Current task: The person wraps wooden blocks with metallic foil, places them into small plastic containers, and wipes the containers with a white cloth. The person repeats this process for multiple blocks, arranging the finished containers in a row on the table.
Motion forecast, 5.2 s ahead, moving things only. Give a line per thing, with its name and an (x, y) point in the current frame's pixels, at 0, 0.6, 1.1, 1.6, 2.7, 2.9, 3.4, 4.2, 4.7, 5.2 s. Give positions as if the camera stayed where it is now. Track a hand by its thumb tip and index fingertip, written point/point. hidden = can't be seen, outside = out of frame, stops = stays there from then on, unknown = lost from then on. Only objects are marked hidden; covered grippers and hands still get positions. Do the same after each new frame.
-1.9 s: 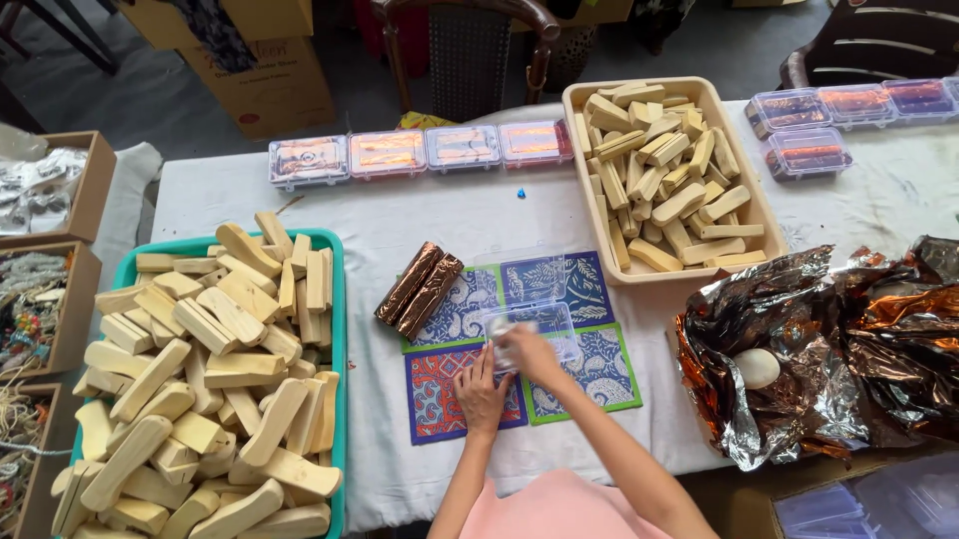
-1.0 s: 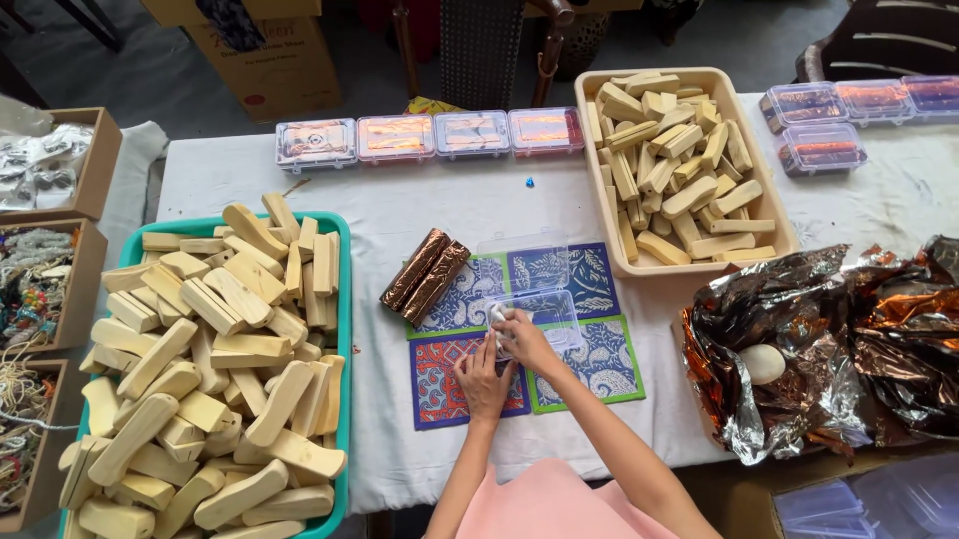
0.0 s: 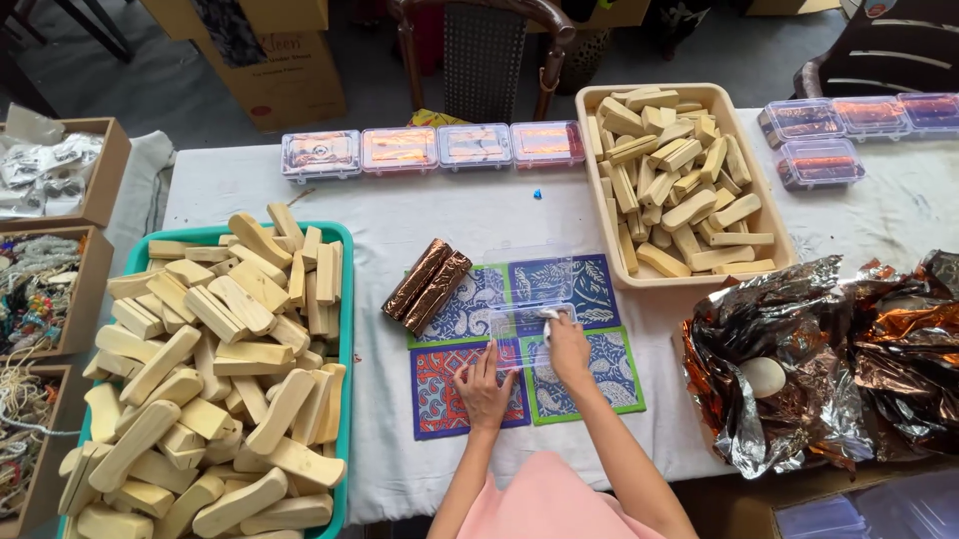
white cloth: (550, 319) (498, 328) (663, 300) (663, 319) stops
copper foil-wrapped block: (437, 290) (437, 290) (437, 290) (437, 290) (445, 274) (448, 277) (451, 288) (554, 329) (537, 348) (544, 350)
left hand: (515, 371)/(490, 340) (514, 371)/(491, 340) (518, 372)/(494, 340) (516, 378)/(496, 347) (446, 284)/(432, 275) (448, 290)/(432, 270) (451, 294)/(436, 288) (546, 348)/(544, 319) (532, 342)/(534, 315) (536, 361)/(530, 339)
right hand: (554, 331)/(551, 324) (499, 347)/(496, 344) (656, 328)/(659, 304) (561, 366)/(560, 338) (569, 363)/(562, 354) (562, 364)/(562, 352) (558, 367)/(554, 348) (561, 331)/(564, 304) (559, 340)/(561, 331) (559, 339)/(559, 335)

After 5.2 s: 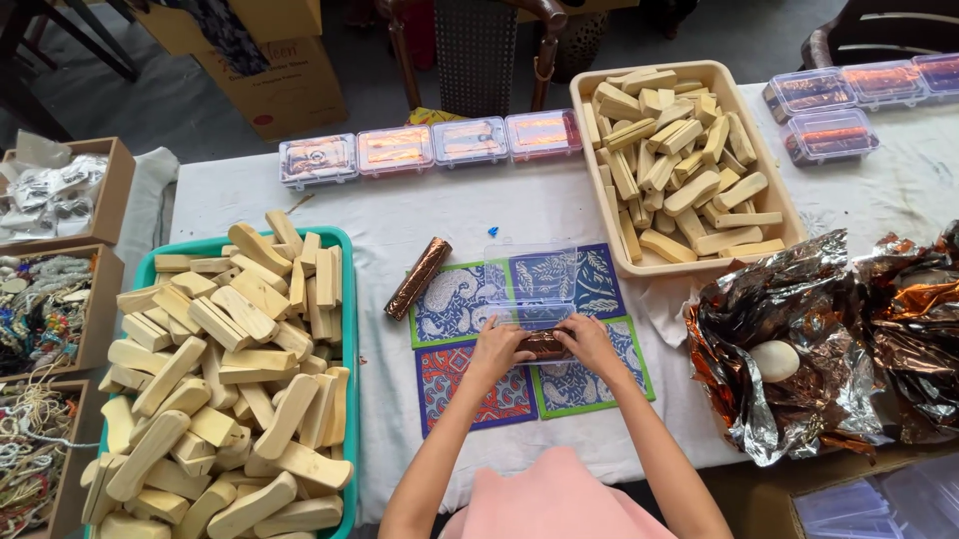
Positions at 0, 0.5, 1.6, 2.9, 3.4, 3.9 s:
copper foil-wrapped block: (541, 344) (532, 349) (538, 355) (521, 349) (522, 348) (531, 358)
copper foil-wrapped block: (418, 277) (418, 277) (418, 277) (421, 270) (415, 261) (497, 319)
left hand: (534, 356)/(527, 334) (532, 359)/(528, 338) (523, 383)/(519, 338) (422, 282)/(412, 254) (420, 273)/(403, 261) (490, 324)/(490, 313)
right hand: (556, 333)/(556, 329) (549, 349)/(544, 326) (568, 349)/(556, 330) (538, 361)/(538, 336) (538, 362)/(534, 331) (517, 328)/(515, 311)

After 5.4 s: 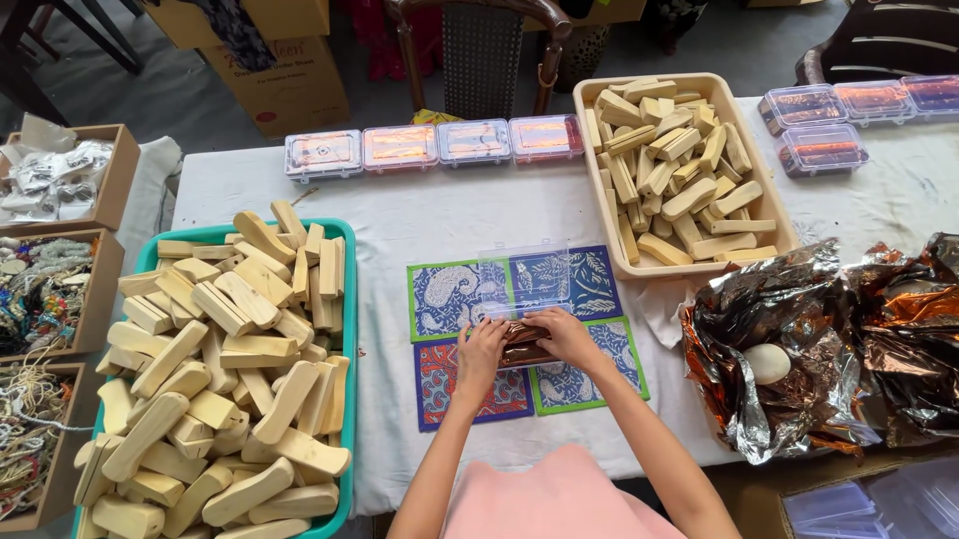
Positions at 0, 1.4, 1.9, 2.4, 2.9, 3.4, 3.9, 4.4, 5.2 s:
left hand: (504, 338)/(506, 321) (492, 332)/(491, 307) (494, 336)/(491, 333) (480, 314)/(470, 306) (477, 307)/(480, 307) (494, 324)/(476, 304) (497, 329)/(485, 303) (525, 364)/(498, 310) (524, 369)/(512, 315)
right hand: (540, 345)/(523, 320) (560, 330)/(550, 304) (562, 330)/(556, 315) (564, 318)/(569, 279) (569, 295)/(566, 292) (562, 306)/(567, 292) (561, 311)/(554, 291) (543, 327)/(556, 288) (545, 369)/(551, 290)

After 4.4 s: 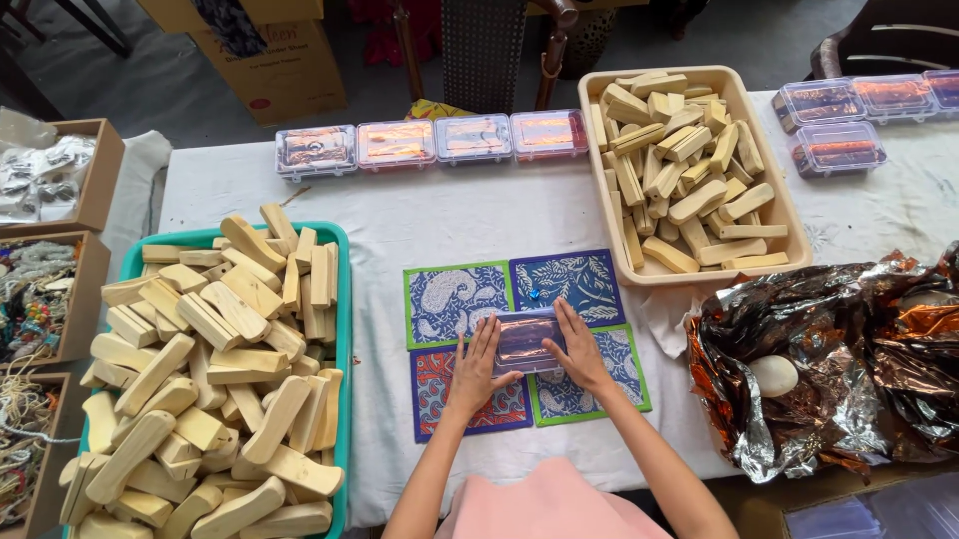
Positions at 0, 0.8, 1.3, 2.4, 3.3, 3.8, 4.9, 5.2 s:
white cloth: (667, 320) (667, 320) (667, 320) (659, 310) (531, 341) (517, 361) (516, 327) (510, 358)
left hand: (524, 377)/(497, 321) (522, 383)/(511, 327) (521, 380)/(510, 328) (504, 393)/(473, 363) (524, 380)/(481, 337) (509, 370)/(476, 338) (516, 376)/(479, 335) (510, 371)/(478, 337)
right hand: (543, 340)/(557, 300) (544, 382)/(551, 302) (543, 379)/(551, 302) (610, 326)/(643, 311) (528, 340)/(531, 306) (515, 371)/(516, 333) (503, 329)/(519, 293) (506, 365)/(511, 329)

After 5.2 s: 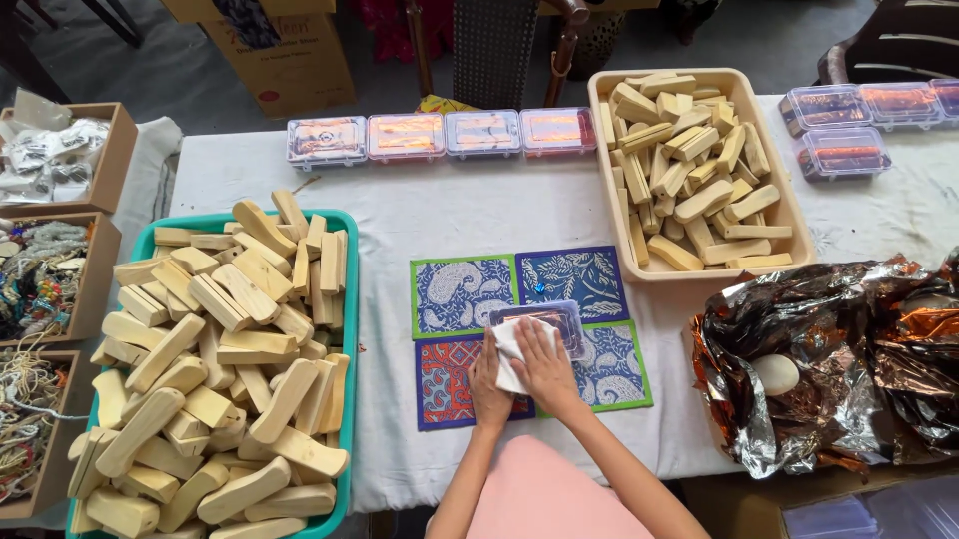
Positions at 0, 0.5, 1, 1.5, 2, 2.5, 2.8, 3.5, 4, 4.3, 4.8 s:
white cloth: (517, 353) (522, 331) (544, 336) (530, 359) (508, 324) (548, 322) (570, 360) (653, 320) stops
right hand: (513, 361)/(518, 325) (508, 337)/(523, 300) (537, 341)/(555, 305) (526, 364)/(536, 328) (499, 329)/(509, 295) (549, 320)/(561, 291) (578, 353)/(586, 326) (617, 343)/(640, 313) (626, 360)/(632, 348) (629, 366)/(637, 353) (570, 348)/(582, 343)

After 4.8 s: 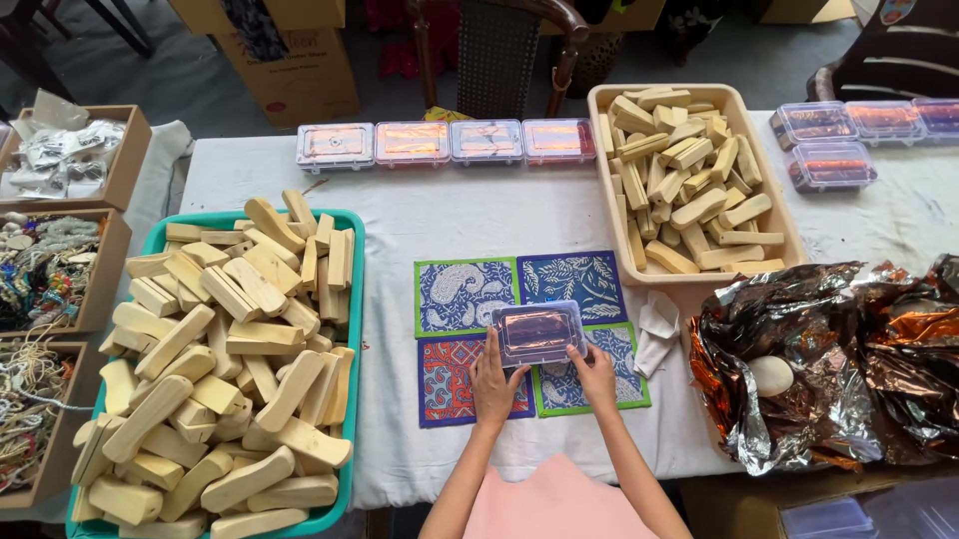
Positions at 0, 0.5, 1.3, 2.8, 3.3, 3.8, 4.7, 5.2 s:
clear plastic container with hinged lid: (538, 332) (536, 333) (522, 338) (264, 171) (257, 187) (271, 185) (277, 179) (277, 179)
copper foil-wrapped block: (538, 343) (537, 344) (524, 350) (269, 181) (258, 196) (271, 193) (277, 186) (277, 186)
copper foil-wrapped block: (535, 323) (536, 323) (521, 329) (260, 161) (256, 178) (271, 176) (277, 171) (277, 171)
left hand: (531, 369)/(490, 331) (527, 361)/(485, 331) (512, 345)/(491, 346) (217, 161)/(199, 162) (207, 165)/(191, 161) (217, 153)/(212, 147) (355, 187)/(349, 166) (512, 475)/(514, 433)
right hand: (571, 346)/(583, 342) (572, 349)/(580, 342) (570, 352)/(574, 343) (511, 329)/(520, 304) (513, 337)/(521, 315) (519, 343)/(528, 321) (516, 331)/(525, 307) (551, 365)/(563, 341)

